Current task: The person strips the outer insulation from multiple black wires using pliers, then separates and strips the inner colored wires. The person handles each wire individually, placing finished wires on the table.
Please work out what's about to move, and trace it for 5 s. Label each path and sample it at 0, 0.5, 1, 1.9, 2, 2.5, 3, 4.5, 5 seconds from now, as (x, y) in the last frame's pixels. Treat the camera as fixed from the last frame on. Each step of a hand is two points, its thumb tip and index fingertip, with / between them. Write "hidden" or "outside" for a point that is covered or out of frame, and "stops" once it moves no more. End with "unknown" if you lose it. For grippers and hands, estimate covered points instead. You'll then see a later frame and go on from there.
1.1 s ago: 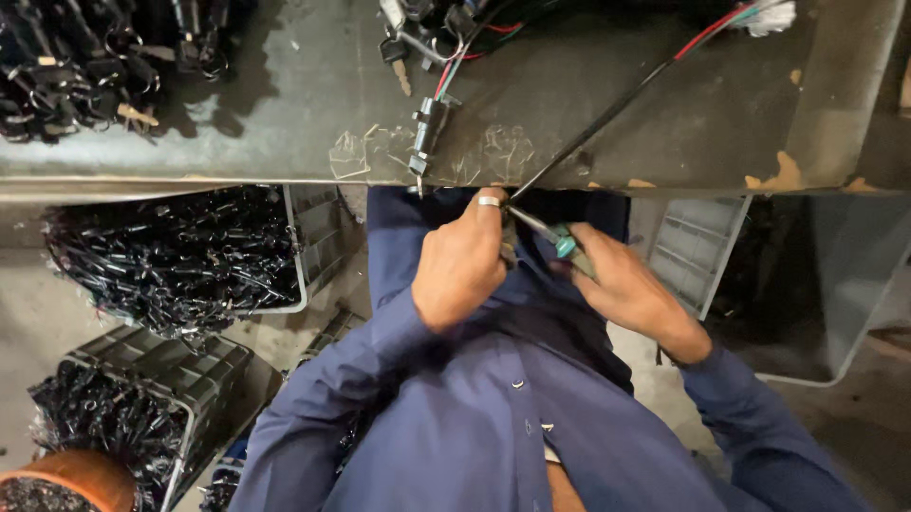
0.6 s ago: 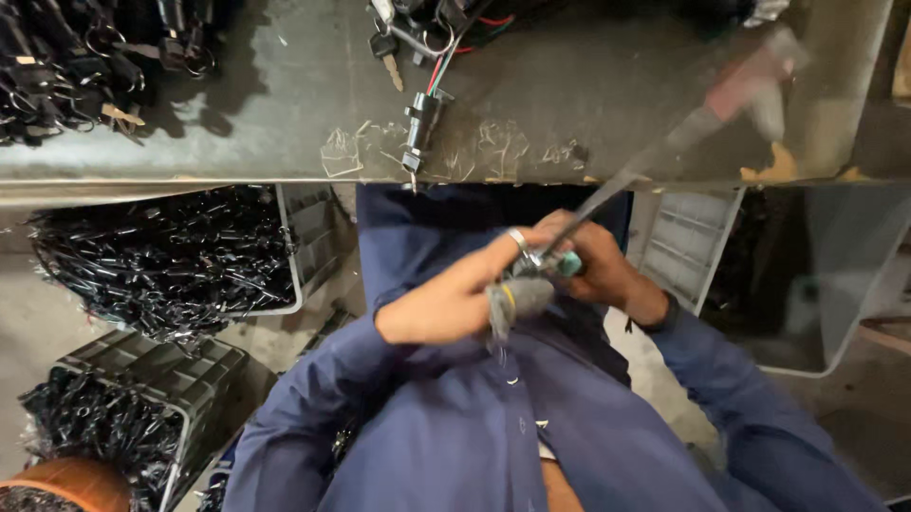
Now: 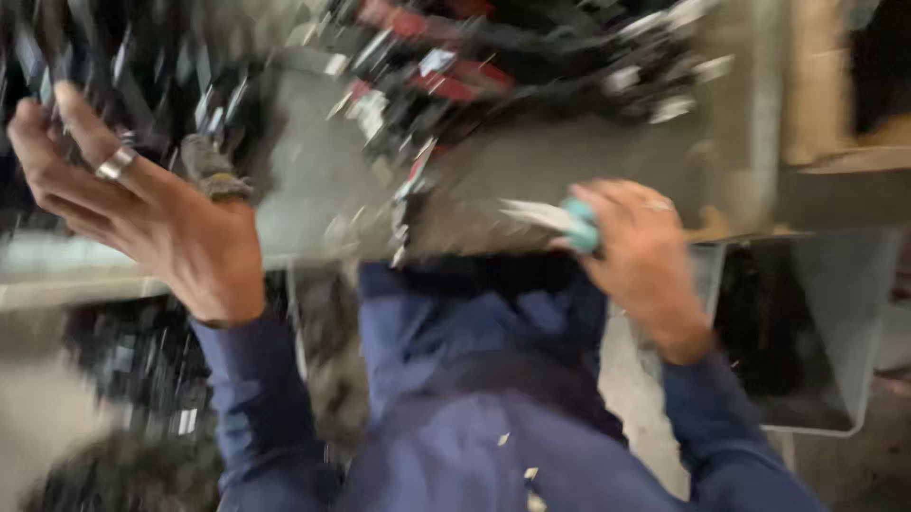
teal-handled needle-nose pliers: (572, 223) (531, 189) stops
black ignition switch cable with white connectors: hidden (434, 39) (597, 276) (584, 268) (576, 272) (582, 268) (592, 249) (496, 212) (503, 220)
left hand: (226, 185)/(155, 124) (360, 136)/(364, 90) (531, 343)/(533, 319) (500, 333)/(507, 319) (504, 328)/(508, 321) (502, 328)/(507, 322) (505, 328)/(509, 325) (470, 316)/(456, 290) (484, 314)/(483, 287)
right hand: (556, 254)/(571, 206) (539, 307)/(536, 287) (754, 237)/(690, 216) (665, 240)/(598, 223) (725, 212)/(644, 190) (689, 248)/(617, 250) (530, 302)/(517, 290) (503, 325)/(492, 291) (495, 340)/(486, 314)

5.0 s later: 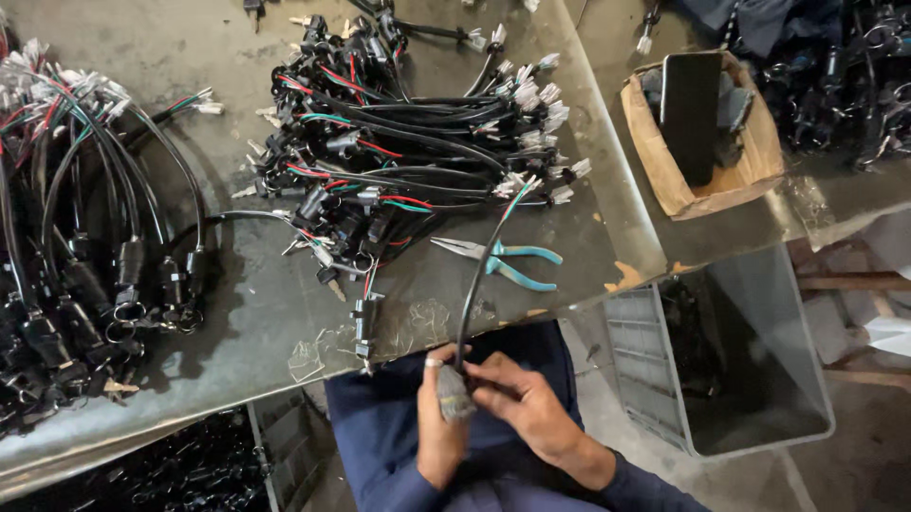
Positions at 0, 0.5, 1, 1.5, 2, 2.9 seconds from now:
teal-handled needle-nose pliers: (494, 256) (494, 256) (528, 252) (525, 349) (513, 349) (514, 363)
black ignition switch cable with white connectors: (474, 284) (542, 296) (484, 258) (522, 281) (481, 271) (514, 275)
left hand: (468, 376)/(464, 350) (489, 378)/(484, 349) (459, 343)/(447, 323) (466, 349)/(478, 326) (471, 373)/(462, 335) (453, 350)/(449, 344)
right hand: (482, 400)/(470, 375) (485, 382)/(483, 368) (515, 279)/(542, 253) (541, 366)/(518, 330) (542, 364)/(504, 331) (523, 372)/(517, 350)

